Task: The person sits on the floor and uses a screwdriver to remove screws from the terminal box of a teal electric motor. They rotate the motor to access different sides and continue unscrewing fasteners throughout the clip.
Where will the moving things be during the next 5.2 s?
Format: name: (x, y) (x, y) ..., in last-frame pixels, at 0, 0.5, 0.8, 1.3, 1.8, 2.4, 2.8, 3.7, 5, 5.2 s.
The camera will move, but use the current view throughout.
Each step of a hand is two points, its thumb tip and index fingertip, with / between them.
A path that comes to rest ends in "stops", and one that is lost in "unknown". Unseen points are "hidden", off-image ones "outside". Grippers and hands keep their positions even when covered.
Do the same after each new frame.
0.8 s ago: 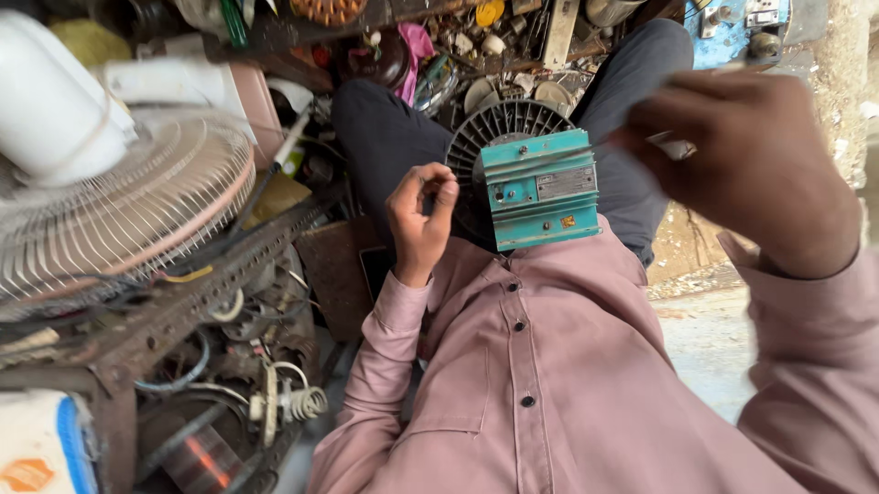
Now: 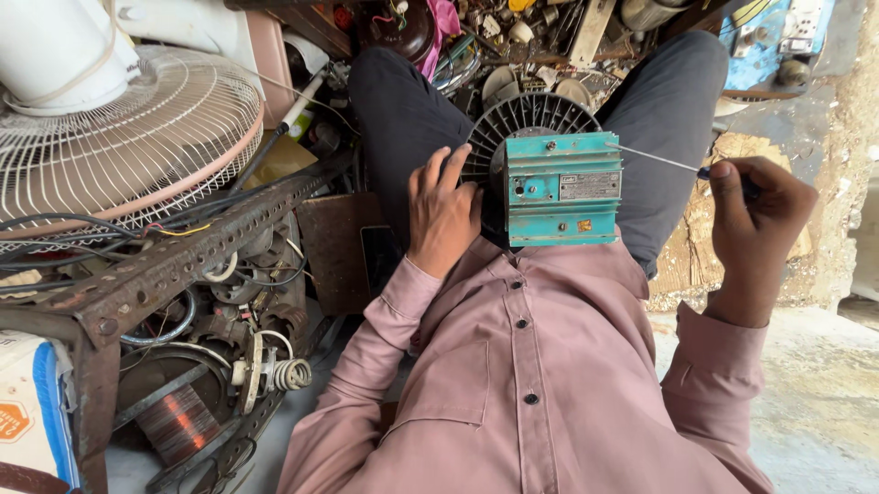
blue-handled screwdriver: (683, 167) (687, 174) (688, 176) (696, 182) (641, 298) (608, 349) (600, 321) (538, 235) (497, 222) (495, 218)
left hand: (481, 192)/(470, 196) (482, 190)/(474, 185) (484, 187)/(475, 184) (475, 185)/(469, 181) (519, 246)/(521, 250) (530, 259)/(534, 260) (523, 242)/(521, 236) (511, 184)/(512, 173) (493, 167)/(493, 156) (489, 164)/(492, 158)
right hand: (718, 168)/(711, 174) (715, 159)/(711, 173) (718, 163)/(712, 176) (723, 173)/(717, 184) (577, 266)/(636, 273) (536, 271)/(595, 298) (540, 235)/(592, 252) (578, 199)/(542, 183) (529, 181)/(498, 176) (519, 184)/(499, 189)

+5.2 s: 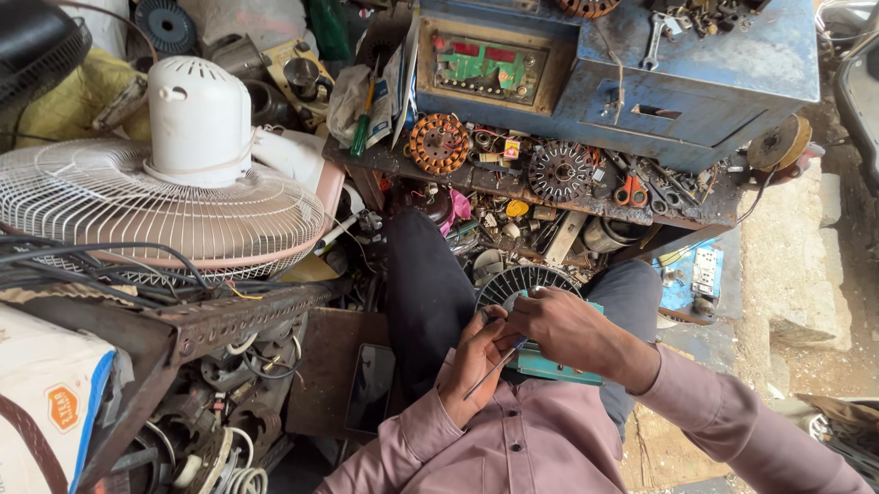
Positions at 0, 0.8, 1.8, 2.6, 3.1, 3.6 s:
teal electric motor with black fan guard: (541, 343) (552, 338) (549, 339) (535, 355) (534, 359) (548, 374)
blue-handled screwdriver: (501, 361) (551, 301) (558, 320) hidden hidden hidden
left hand: (501, 316)/(504, 312) (497, 329)/(500, 321) (499, 333)/(496, 332) (495, 335)/(495, 332) (496, 336)/(493, 332) (528, 340)/(518, 307)
right hand: (525, 336)/(508, 336) (557, 314)/(585, 316) (585, 326)/(595, 326) (553, 320)/(561, 335) (535, 326)/(548, 334) (519, 326)/(515, 320)

